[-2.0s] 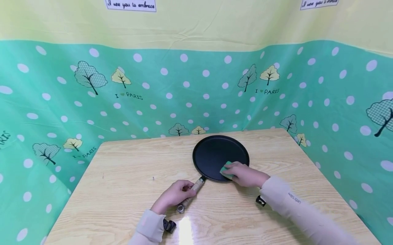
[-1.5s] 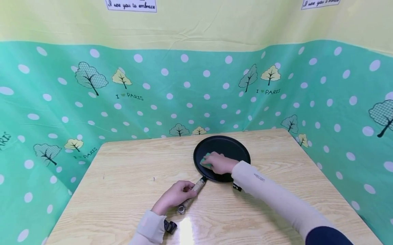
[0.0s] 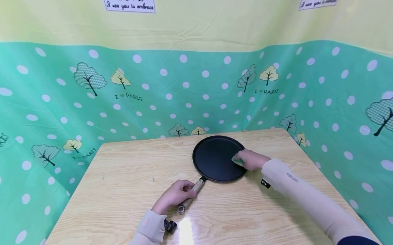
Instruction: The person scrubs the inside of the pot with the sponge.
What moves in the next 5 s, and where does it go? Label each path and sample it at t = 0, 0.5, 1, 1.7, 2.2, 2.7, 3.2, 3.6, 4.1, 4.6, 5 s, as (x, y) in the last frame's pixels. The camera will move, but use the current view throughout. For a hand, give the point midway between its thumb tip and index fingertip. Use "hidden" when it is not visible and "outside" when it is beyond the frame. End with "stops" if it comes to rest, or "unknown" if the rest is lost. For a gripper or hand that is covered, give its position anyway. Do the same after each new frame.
green sponge: (238, 160) (232, 170) (215, 166) (215, 146) (234, 154) (230, 168) (207, 161) (211, 147) (233, 151) (235, 163) (221, 170)
right hand: (237, 162) (229, 175) (212, 171) (212, 149) (232, 157) (227, 173) (204, 165) (209, 149) (231, 153) (231, 167) (218, 174)

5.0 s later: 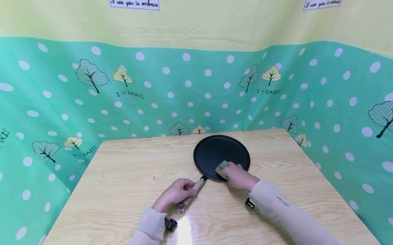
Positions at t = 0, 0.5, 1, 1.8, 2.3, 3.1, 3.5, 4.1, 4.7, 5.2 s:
green sponge: (222, 169) (208, 152) (224, 147) (232, 168) (211, 159) (230, 151) (234, 162) (210, 162) (223, 148) (234, 159)
right hand: (219, 174) (205, 155) (222, 149) (229, 173) (208, 163) (228, 153) (230, 165) (207, 167) (222, 151) (231, 162)

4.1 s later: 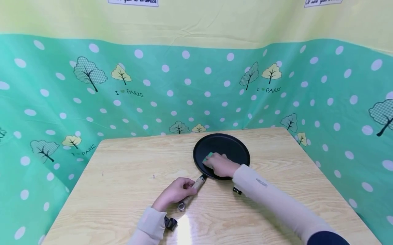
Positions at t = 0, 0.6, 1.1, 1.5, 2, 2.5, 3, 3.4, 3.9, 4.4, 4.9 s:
green sponge: (209, 161) (223, 147) (234, 158) (226, 164) (214, 151) (228, 150) (224, 163) (212, 155) (225, 152) (227, 162) (215, 156)
right hand: (207, 166) (221, 149) (231, 161) (223, 168) (212, 155) (226, 154) (221, 167) (210, 160) (223, 155) (224, 164) (212, 160)

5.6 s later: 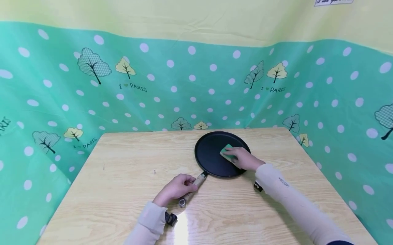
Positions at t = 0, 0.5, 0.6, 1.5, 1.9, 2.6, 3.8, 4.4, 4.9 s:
green sponge: (229, 154) (223, 162) (217, 164) (204, 144) (221, 140) (233, 152) (203, 154) (214, 142) (234, 147)
right hand: (226, 157) (221, 167) (216, 170) (202, 147) (216, 142) (229, 155) (199, 157) (210, 142) (229, 148)

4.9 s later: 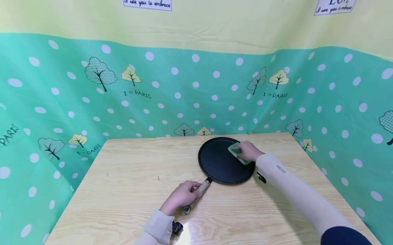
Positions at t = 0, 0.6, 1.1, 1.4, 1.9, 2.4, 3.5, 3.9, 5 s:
green sponge: (238, 152) (235, 164) (215, 168) (206, 159) (217, 147) (236, 152) (206, 158) (213, 146) (229, 166)
right hand: (232, 153) (231, 169) (211, 174) (203, 163) (212, 148) (231, 154) (201, 161) (209, 147) (225, 171)

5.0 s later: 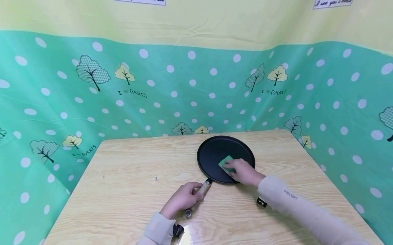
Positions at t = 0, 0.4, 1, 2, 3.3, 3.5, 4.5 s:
green sponge: (228, 165) (207, 164) (216, 145) (228, 165) (231, 145) (236, 151) (205, 160)
right hand: (223, 171) (203, 168) (213, 145) (224, 170) (226, 146) (231, 152) (201, 164)

